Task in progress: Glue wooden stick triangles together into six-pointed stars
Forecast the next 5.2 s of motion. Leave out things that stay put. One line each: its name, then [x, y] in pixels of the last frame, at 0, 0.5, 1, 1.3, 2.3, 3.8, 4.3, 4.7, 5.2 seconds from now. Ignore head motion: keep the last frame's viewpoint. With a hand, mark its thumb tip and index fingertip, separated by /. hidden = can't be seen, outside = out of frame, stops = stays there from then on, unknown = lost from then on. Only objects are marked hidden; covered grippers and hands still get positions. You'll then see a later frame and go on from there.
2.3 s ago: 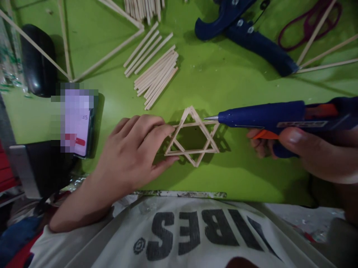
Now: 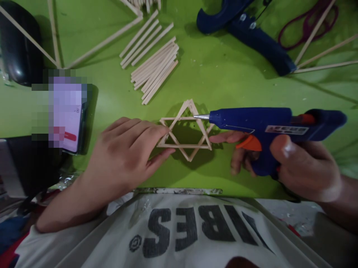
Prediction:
blue hot glue gun: [273, 127] [281, 125] [281, 120] [282, 118] [273, 119] stops
left hand: [167, 145]/[173, 134] [169, 148]/[171, 135] [165, 140]/[168, 120] [165, 139]/[165, 118] [165, 137]/[162, 114] stops
right hand: [286, 140]/[235, 146] [285, 136]/[237, 135] unknown

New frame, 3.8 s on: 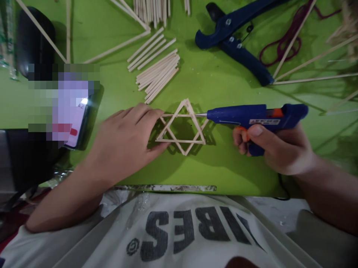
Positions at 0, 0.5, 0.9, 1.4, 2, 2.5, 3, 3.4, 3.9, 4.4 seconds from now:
blue hot glue gun: [256, 119] [257, 118] [256, 119] [256, 119] [254, 122] [258, 121] [262, 119] [264, 120] [270, 116] [282, 123]
left hand: [165, 135]/[161, 115] [166, 135]/[162, 115] [165, 138]/[163, 116] [165, 136]/[162, 115] [165, 137]/[164, 115] [161, 137]/[161, 112] [163, 139]/[166, 116] [164, 137]/[166, 123] [165, 139]/[165, 129] [167, 138]/[164, 131]
right hand: [243, 127]/[241, 143] [243, 126]/[242, 142] [241, 127]/[241, 143] [241, 128]/[241, 144] [239, 130]/[242, 147] [243, 129]/[239, 145] [247, 126]/[234, 132] [248, 127]/[238, 136] [254, 124]/[238, 123] [261, 135]/[246, 138]

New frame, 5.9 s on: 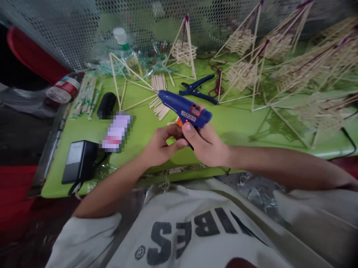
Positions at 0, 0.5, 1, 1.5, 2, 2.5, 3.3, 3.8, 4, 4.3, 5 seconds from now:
blue hot glue gun: [186, 109] [174, 113] [180, 114] [181, 118] [178, 115] [175, 113] [173, 111] [163, 114] [159, 112] [157, 110] [153, 105]
long translucent glue stick: hidden hidden hidden hidden [233, 80] [263, 107] [232, 131] [223, 123] [212, 114] [216, 114] [211, 109]
left hand: [190, 147]/[188, 140] [190, 148]/[187, 145] [190, 144]/[184, 148] [193, 146]/[190, 148] [192, 143]/[190, 146] [190, 140]/[189, 143] [190, 134]/[184, 138] [195, 136]/[180, 139] [192, 133]/[178, 135] [191, 131]/[175, 134] [188, 127]/[172, 127]
right hand: [183, 128]/[180, 118] [209, 117]/[212, 120] [261, 112]/[255, 114] unknown

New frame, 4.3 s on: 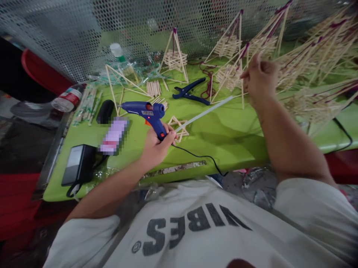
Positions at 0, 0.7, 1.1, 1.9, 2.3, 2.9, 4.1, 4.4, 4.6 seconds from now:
blue hot glue gun: [148, 113] [145, 109] [148, 110] [150, 110] [149, 110] [147, 110] [163, 114] [168, 116] [168, 117]
long translucent glue stick: [202, 114] [199, 110] [199, 114] [201, 116] [201, 115] [200, 114] [233, 133] [231, 135] [231, 136]
left hand: [179, 131]/[167, 135] [178, 128]/[164, 129] [179, 130]/[166, 130] [181, 130]/[167, 130] [181, 130]/[167, 131] [180, 130]/[167, 132] [185, 139]/[177, 138] [191, 145]/[179, 141] [191, 145]/[179, 141]

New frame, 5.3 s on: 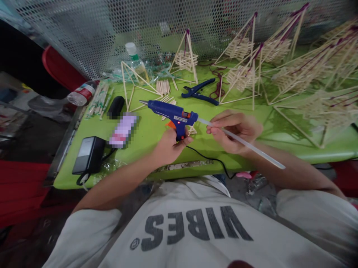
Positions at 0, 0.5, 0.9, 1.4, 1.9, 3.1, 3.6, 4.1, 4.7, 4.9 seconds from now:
wooden stick six-pointed star: [190, 130] [190, 130] [190, 130] [190, 130] [190, 130] [184, 123] [185, 122] stops
blue hot glue gun: [175, 116] [178, 117] [180, 121] [180, 118] [192, 122] [231, 116] [229, 118] stops
long translucent glue stick: [242, 141] [238, 145] [243, 148] [242, 132] [240, 150] [251, 103] hidden hidden hidden hidden
left hand: [196, 137]/[186, 139] [194, 140]/[186, 142] [194, 142]/[187, 144] [200, 139]/[188, 141] [204, 150]/[197, 144] [171, 141]/[171, 127] [170, 136]/[170, 127] [171, 138]/[170, 127] stops
right hand: [207, 131]/[212, 127] [201, 138]/[208, 130] [202, 143]/[211, 134] [204, 127]/[209, 119] [183, 143]/[182, 135] [217, 128]/[222, 127] unknown

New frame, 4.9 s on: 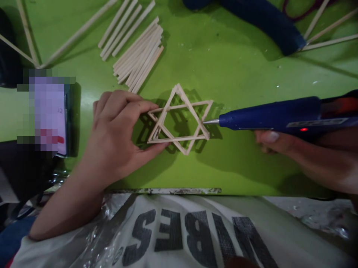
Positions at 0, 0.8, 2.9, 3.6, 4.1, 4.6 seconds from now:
wooden stick six-pointed star: [181, 121] [181, 121] [180, 121] [178, 107] stops
blue hot glue gun: [295, 119] [298, 118] hidden hidden [318, 111] hidden
left hand: [158, 134]/[154, 109] [159, 134]/[155, 108] [160, 137]/[157, 109] [171, 136]/[147, 108] [166, 135]/[147, 111] [156, 148]/[144, 135]

